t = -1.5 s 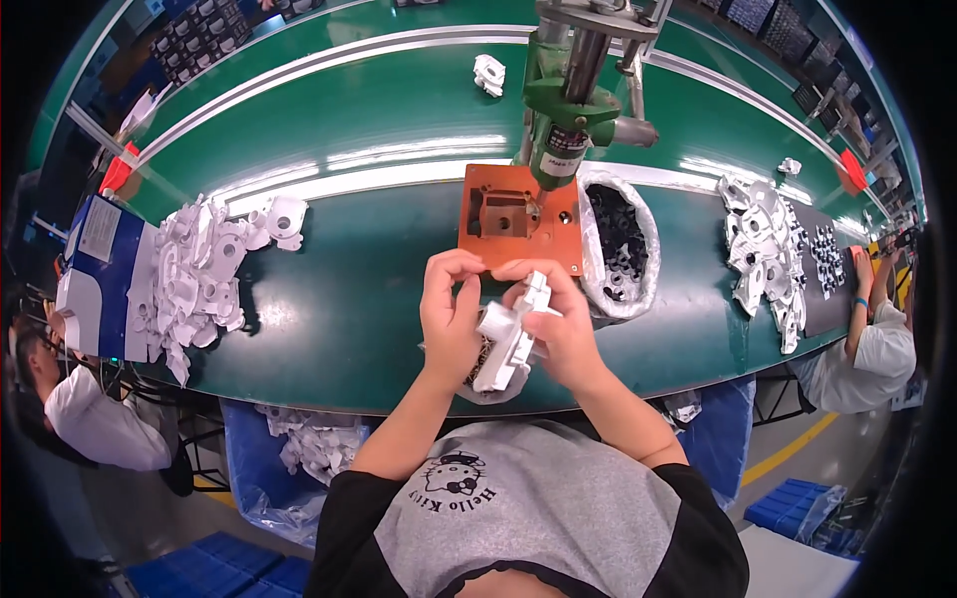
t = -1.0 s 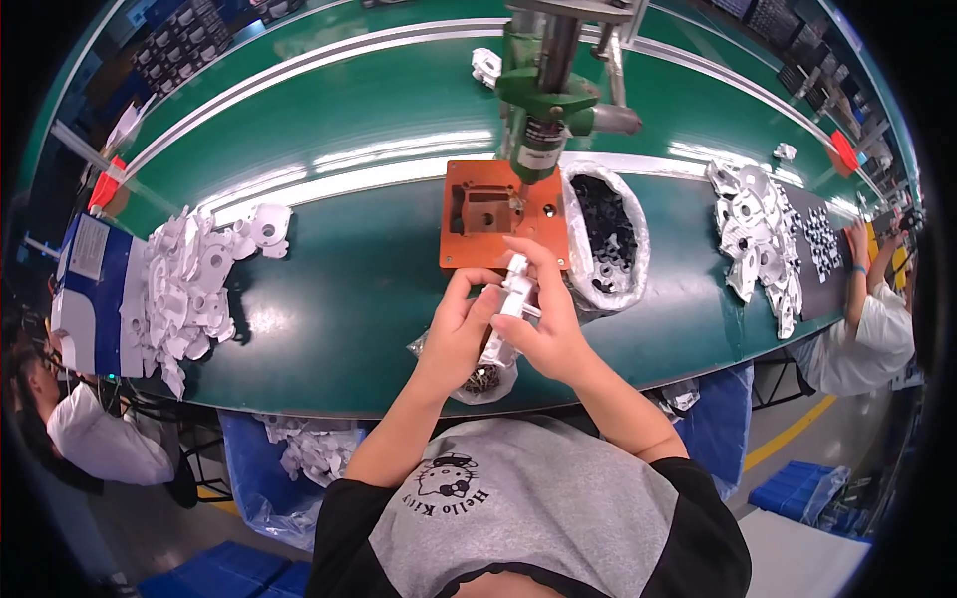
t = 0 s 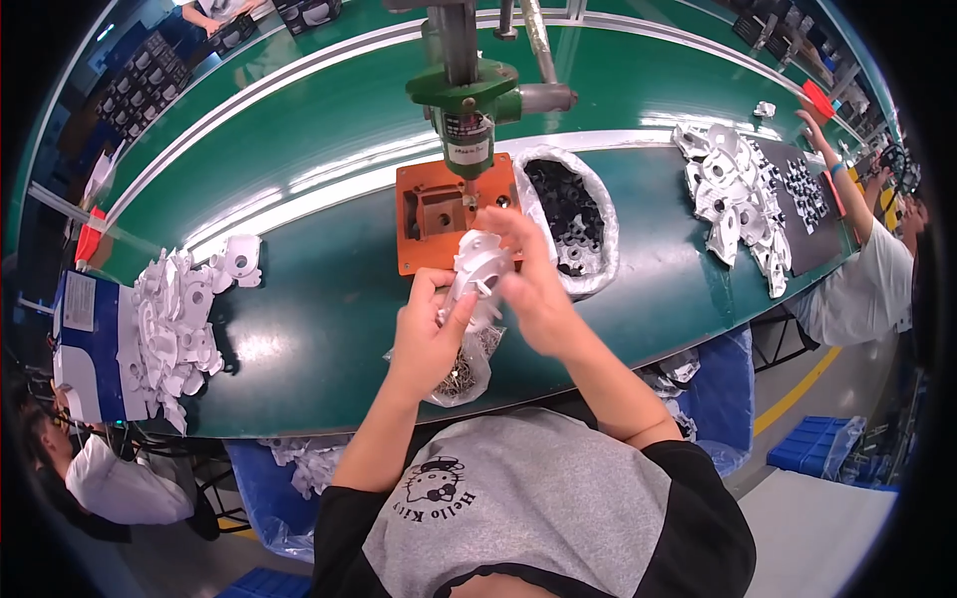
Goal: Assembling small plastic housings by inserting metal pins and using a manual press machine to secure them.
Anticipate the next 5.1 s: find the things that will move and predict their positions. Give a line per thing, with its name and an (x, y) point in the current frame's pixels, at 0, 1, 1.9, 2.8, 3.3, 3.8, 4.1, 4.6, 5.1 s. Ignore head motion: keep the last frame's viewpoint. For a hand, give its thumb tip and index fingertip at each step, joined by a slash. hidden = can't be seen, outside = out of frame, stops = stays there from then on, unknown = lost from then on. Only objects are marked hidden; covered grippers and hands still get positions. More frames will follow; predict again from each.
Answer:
white plastic housing body: (478, 274) (459, 208) stops
small black plastic cap: hidden (521, 207) (470, 205) stops
small metal pin: hidden hidden hidden hidden hidden hidden hidden (455, 345) (471, 269)
left hand: (470, 295)/(459, 275) (456, 234)/(447, 226) (456, 229)/(453, 213) stops
right hand: (486, 285)/(494, 213) (527, 206)/(530, 199) (490, 284)/(492, 274) (469, 346)/(469, 340) (466, 347)/(470, 343) (462, 342)/(466, 338) (462, 341)/(466, 334) (466, 345)/(461, 339) (483, 264)/(485, 266)

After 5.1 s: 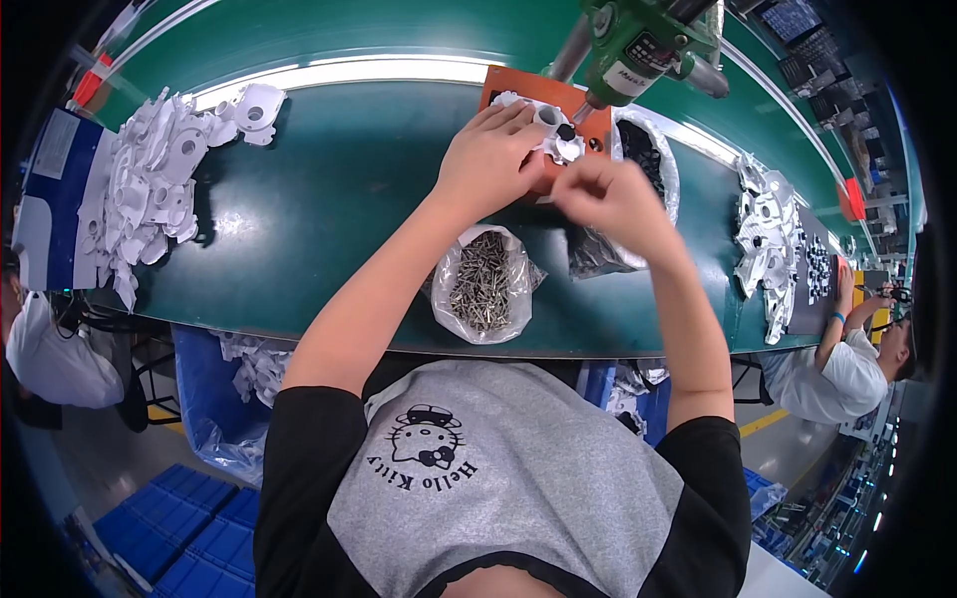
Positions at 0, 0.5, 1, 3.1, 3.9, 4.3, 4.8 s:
metal press lever: (716, 30) (716, 30) (716, 30) (715, 183) (764, 22) (741, 26) (741, 26)
white plastic housing body: (547, 129) (548, 131) (549, 133) (534, 136) (514, 121) (555, 94) (461, 117)
small metal pin: (546, 199) (579, 129) (577, 126) hidden hidden hidden hidden
right hand: (563, 199)/(561, 201) (587, 126)/(584, 134) (583, 125)/(581, 129) (636, 383)/(657, 345) unknown

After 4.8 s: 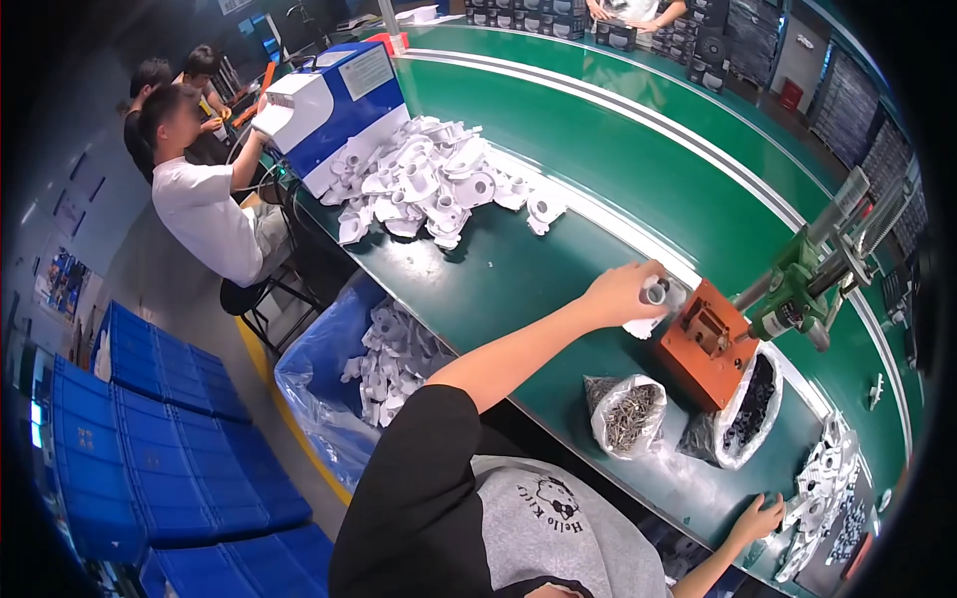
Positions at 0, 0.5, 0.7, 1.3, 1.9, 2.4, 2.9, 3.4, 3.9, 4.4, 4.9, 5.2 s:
white plastic housing body: (652, 300) (752, 269) stops
white plastic housing cover: (544, 208) (544, 208) (547, 205) (529, 217) (556, 282) (658, 357) (672, 381) hidden hidden hidden hidden hidden
white plastic housing body: hidden hidden hidden (781, 500) (774, 496) (692, 402) (653, 394) (687, 348) (711, 335) stops
small black plastic cap: hidden hidden hidden hidden hidden hidden hidden hidden hidden (737, 361) (718, 345) (720, 345)
left hand: (664, 310)/(659, 277) (614, 245)/(603, 220) (541, 220)/(534, 196) (523, 215)/(519, 198) (524, 264)/(538, 253) (622, 319)/(631, 313) (635, 348)/(654, 344) (665, 365)/(671, 343) (693, 347)/(701, 342) stops
right hand: (765, 498)/(781, 496) (760, 507)/(776, 505) (767, 516)/(789, 518) (767, 500)/(776, 511) (780, 509)/(775, 507) (686, 434)/(702, 412) (640, 429)/(652, 400) (714, 426)/(717, 413) (724, 446)/(728, 439) (741, 368)/(739, 354) (713, 360)/(718, 349) (671, 398)/(679, 386)

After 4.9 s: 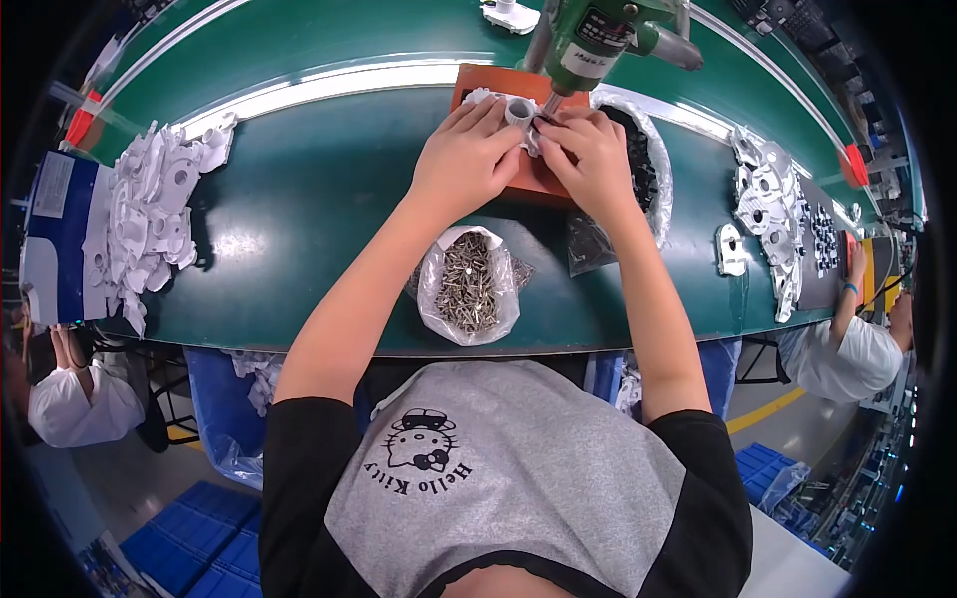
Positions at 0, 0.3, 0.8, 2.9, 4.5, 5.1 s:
metal press lever: (683, 18) (683, 18) (683, 18) (730, 153) outside outside
white plastic housing body: (516, 120) (519, 125) (518, 124) (507, 113) outside outside
white plastic housing body: (730, 250) (730, 250) (730, 250) (730, 250) (723, 251) (659, 226)
white plastic housing cover: hidden hidden hidden hidden (157, 207) (252, 177)
left hand: (510, 146)/(515, 126) (513, 145)/(516, 129) (512, 144)/(517, 128) (507, 151)/(510, 133) (182, 207)/(172, 191) (216, 171)/(231, 154)
right hand: (545, 145)/(543, 129) (514, 226)/(513, 207) (480, 280)/(474, 266) (640, 303)/(647, 293) (715, 258)/(734, 258) (650, 253)/(692, 206)

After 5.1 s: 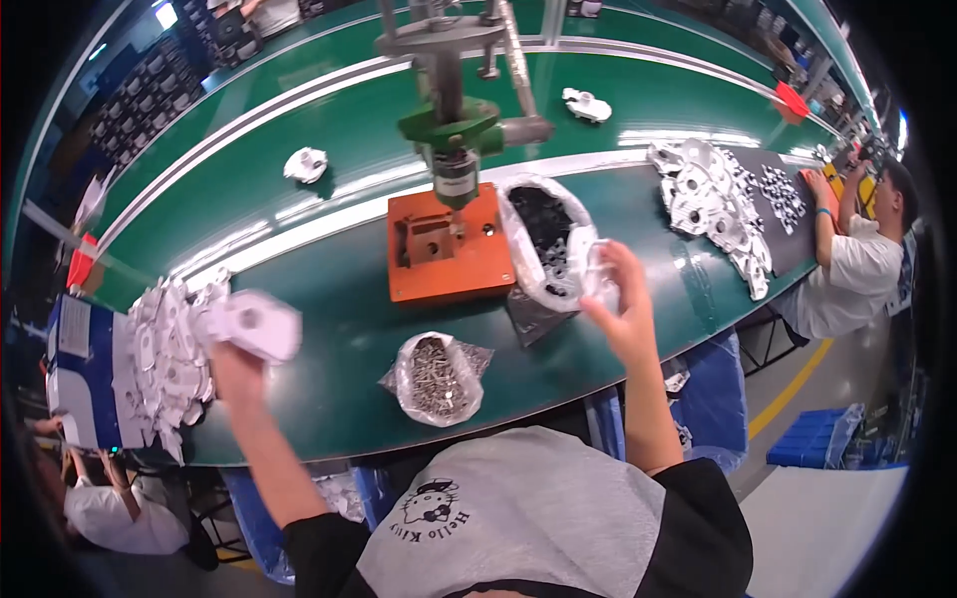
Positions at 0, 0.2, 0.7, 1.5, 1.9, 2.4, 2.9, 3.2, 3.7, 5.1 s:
white plastic housing body: (595, 272) (468, 329) (442, 342) (449, 263) (443, 231) stops
white plastic housing cover: (251, 324) (409, 342) (412, 338) hidden hidden hidden hidden hidden hidden hidden
small black plastic cap: hidden hidden hidden hidden hidden (564, 252) (465, 227) (455, 230) stops
left hand: (222, 323)/(230, 307) (377, 323)/(390, 309) (406, 328)/(410, 318) (428, 295)/(428, 257) (428, 255)/(427, 235) (440, 257)/(438, 245) (449, 258)/(442, 230) (446, 255)/(435, 230) (448, 254)/(439, 236) (445, 256)/(435, 238)
right hand: (578, 303)/(606, 246) (481, 378)/(485, 286) (439, 392)/(451, 313) (543, 277)/(543, 255) (547, 296)/(549, 288) (566, 260)/(567, 255) (473, 229)/(475, 223) (469, 243)/(464, 232) (449, 350)/(443, 339) (467, 303)/(461, 296)

